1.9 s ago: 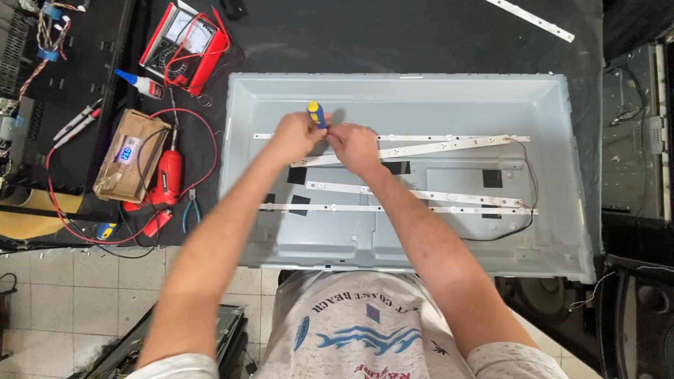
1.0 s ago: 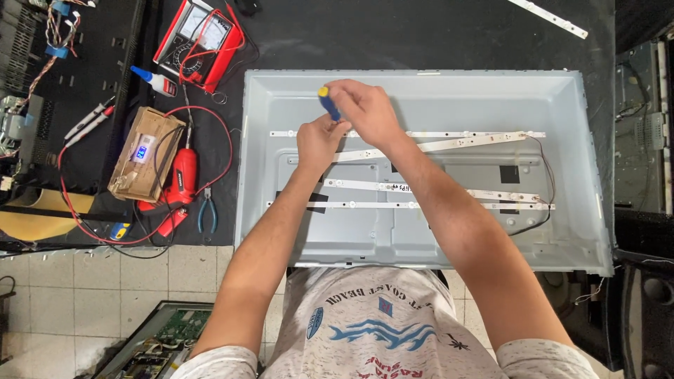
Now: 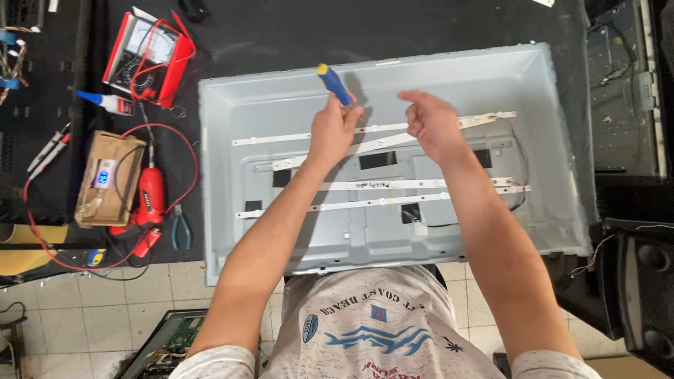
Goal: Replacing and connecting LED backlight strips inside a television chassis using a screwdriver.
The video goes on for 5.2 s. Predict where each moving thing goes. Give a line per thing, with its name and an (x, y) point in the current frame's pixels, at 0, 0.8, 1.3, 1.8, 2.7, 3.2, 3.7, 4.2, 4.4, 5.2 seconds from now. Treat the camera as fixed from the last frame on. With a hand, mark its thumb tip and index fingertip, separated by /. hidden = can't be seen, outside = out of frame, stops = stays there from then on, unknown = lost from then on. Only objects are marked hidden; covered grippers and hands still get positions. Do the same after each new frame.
blue and yellow screwdriver: (342, 96) (355, 115) (361, 115) (356, 111) (350, 107) (408, 94) (412, 98) (418, 101) stops
left hand: (360, 107)/(353, 103) (357, 121)/(346, 93) (364, 124)/(349, 131) (364, 122)/(360, 129) (363, 121)/(358, 121) (426, 113)/(422, 109) (423, 114)/(411, 113) (420, 117)/(412, 115) (422, 118)/(414, 118) (416, 122)/(407, 127)
right hand: (413, 95)/(401, 93) (340, 91)/(377, 104) (357, 99)/(385, 107) (343, 101)/(347, 102) (371, 82)/(371, 90) (439, 107)/(424, 133) (467, 97)/(460, 103) (419, 76)/(447, 96) (418, 82)/(448, 97) (418, 99)/(444, 110)

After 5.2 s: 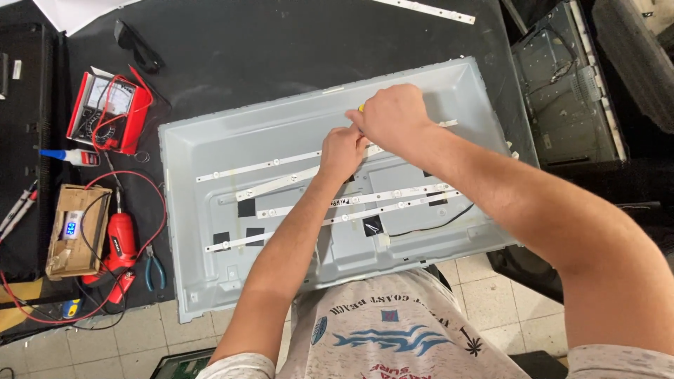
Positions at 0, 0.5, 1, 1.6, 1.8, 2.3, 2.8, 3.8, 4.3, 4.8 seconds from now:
blue and yellow screwdriver: (362, 121) (361, 129) (369, 120) (367, 129) (364, 125) (364, 119) (352, 119) (381, 113) (389, 113) (392, 118)
left hand: (366, 137)/(358, 143) (368, 139)/(355, 148) (365, 133)/(364, 127) (377, 137)/(360, 140) (366, 135)/(364, 141) (374, 131)/(360, 135) (364, 127)/(362, 128) (392, 124)/(384, 121) (397, 127)/(388, 124) (388, 127)/(390, 119)
right hand: (357, 116)/(384, 123) (359, 129)/(378, 119) (361, 113)/(386, 122) (377, 129)/(377, 117) (369, 128)/(366, 117) (356, 118)/(354, 114) (375, 80)/(366, 85) (452, 83)/(445, 110) (386, 98)/(413, 107) (376, 86)/(415, 108)

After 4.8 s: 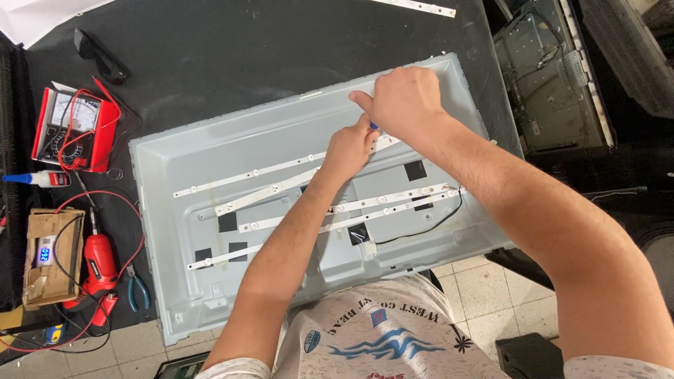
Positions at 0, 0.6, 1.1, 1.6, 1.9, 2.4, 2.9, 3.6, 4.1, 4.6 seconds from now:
blue and yellow screwdriver: (373, 125) (376, 127) (377, 127) (377, 127) (374, 129) (374, 125) (372, 115) (400, 114) (410, 107) (429, 117)
left hand: (370, 133)/(372, 124) (381, 136)/(371, 136) (383, 139)/(369, 140) (373, 135)/(374, 133) (378, 136)/(372, 134) (377, 137)/(371, 136) (394, 128)/(382, 128) (416, 122)/(407, 124) (425, 115)/(414, 116) (423, 123)/(418, 124)
right hand: (354, 94)/(395, 116) (383, 122)/(392, 110) (373, 118)/(401, 116) (363, 109)/(416, 121) (382, 127)/(373, 115) (361, 113)/(361, 109) (395, 127)/(394, 146) (450, 130)/(445, 147) (456, 94)/(453, 112) (421, 89)/(462, 112)

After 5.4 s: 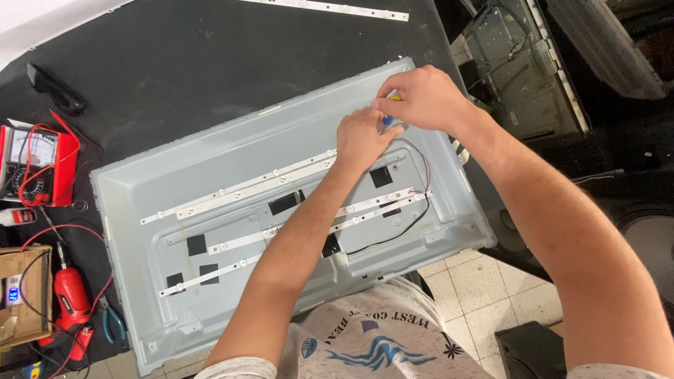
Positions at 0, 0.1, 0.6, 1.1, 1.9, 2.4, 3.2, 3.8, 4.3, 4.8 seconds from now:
blue and yellow screwdriver: (388, 118) (388, 117) (380, 113) (239, 151) (155, 327) (76, 339) (97, 321) (99, 320) (99, 328) (102, 327)
left hand: (401, 127)/(383, 128) (389, 125)/(386, 123) (387, 123)/(380, 126) (273, 147)/(264, 149) (183, 312)/(184, 315) (92, 336)/(62, 324) (104, 313)/(80, 313) (118, 321)/(98, 303) (137, 314)/(114, 310) (141, 305)/(136, 293)
right hand: (380, 103)/(384, 109) (376, 101)/(384, 109) (376, 84)/(379, 92) (297, 125)/(311, 147) (237, 56)/(223, 64) (211, 73)/(216, 70) (209, 262)/(202, 255) (104, 312)/(96, 297) (77, 348)/(54, 359) (59, 354)/(46, 363)

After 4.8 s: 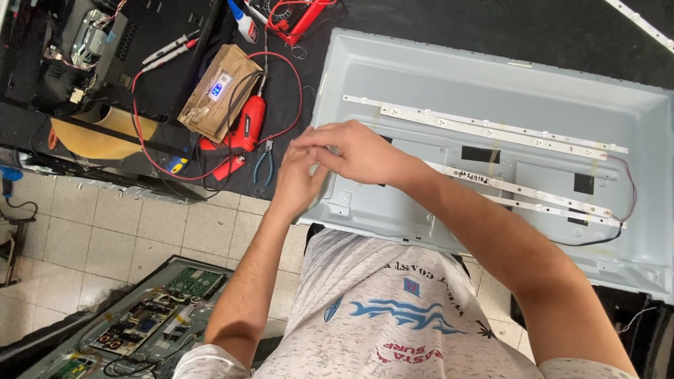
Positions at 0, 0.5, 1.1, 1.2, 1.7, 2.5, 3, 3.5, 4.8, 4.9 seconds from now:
blue and yellow screwdriver: (315, 158) (325, 155) (337, 151) (339, 151) (370, 140) (409, 157) (413, 158) (437, 169) (420, 175) (420, 175)
left hand: (327, 163)/(329, 150) (330, 167)/(329, 152) (334, 163)/(328, 157) (336, 160)/(330, 155) (397, 158)/(397, 156) (418, 160)/(409, 138) (421, 163)/(413, 140) (428, 178)/(428, 167) (408, 184)/(402, 188) (414, 181)/(408, 182)
right hand: (311, 153)/(295, 154) (312, 152)/(291, 151) (306, 133)/(296, 112) (352, 104)/(330, 96) (400, 166)/(397, 158) (485, 165)/(467, 178) (464, 165)/(451, 165) (449, 161)/(449, 154) (430, 181)/(418, 162) (423, 179)/(417, 160)

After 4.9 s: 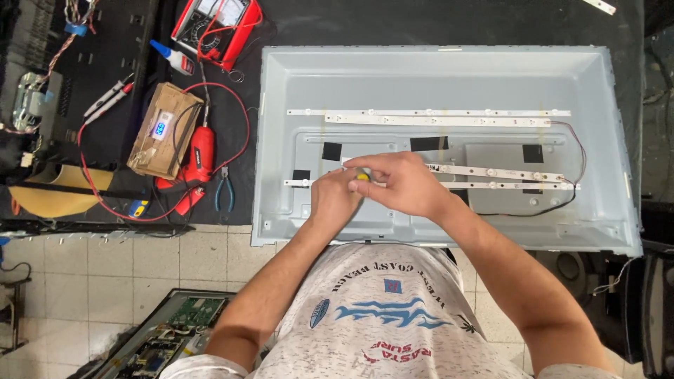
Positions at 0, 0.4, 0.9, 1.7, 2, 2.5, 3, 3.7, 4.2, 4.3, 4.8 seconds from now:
blue and yellow screwdriver: (362, 178) (366, 169) (363, 171) (342, 164) (362, 151) (416, 168) (428, 171) (419, 170) (424, 171) (425, 171) (431, 171)
left hand: (363, 182)/(359, 184) (367, 182)/(358, 181) (364, 183)/(362, 184) (367, 173)/(354, 180) (389, 165)/(379, 161) (426, 178)/(411, 179) (419, 185)/(410, 188) (409, 183)/(394, 188) (396, 187)/(389, 192) (398, 189)/(390, 192) (420, 186)/(406, 185)
right hand: (356, 184)/(347, 167) (356, 178)/(348, 172) (357, 180)/(347, 171) (383, 173)/(367, 159) (393, 184)/(394, 185) (486, 156)/(476, 151) (436, 175)/(452, 180) (429, 182)/(458, 176) (423, 174)/(439, 194) (428, 177)/(447, 197) (432, 185)/(431, 167)

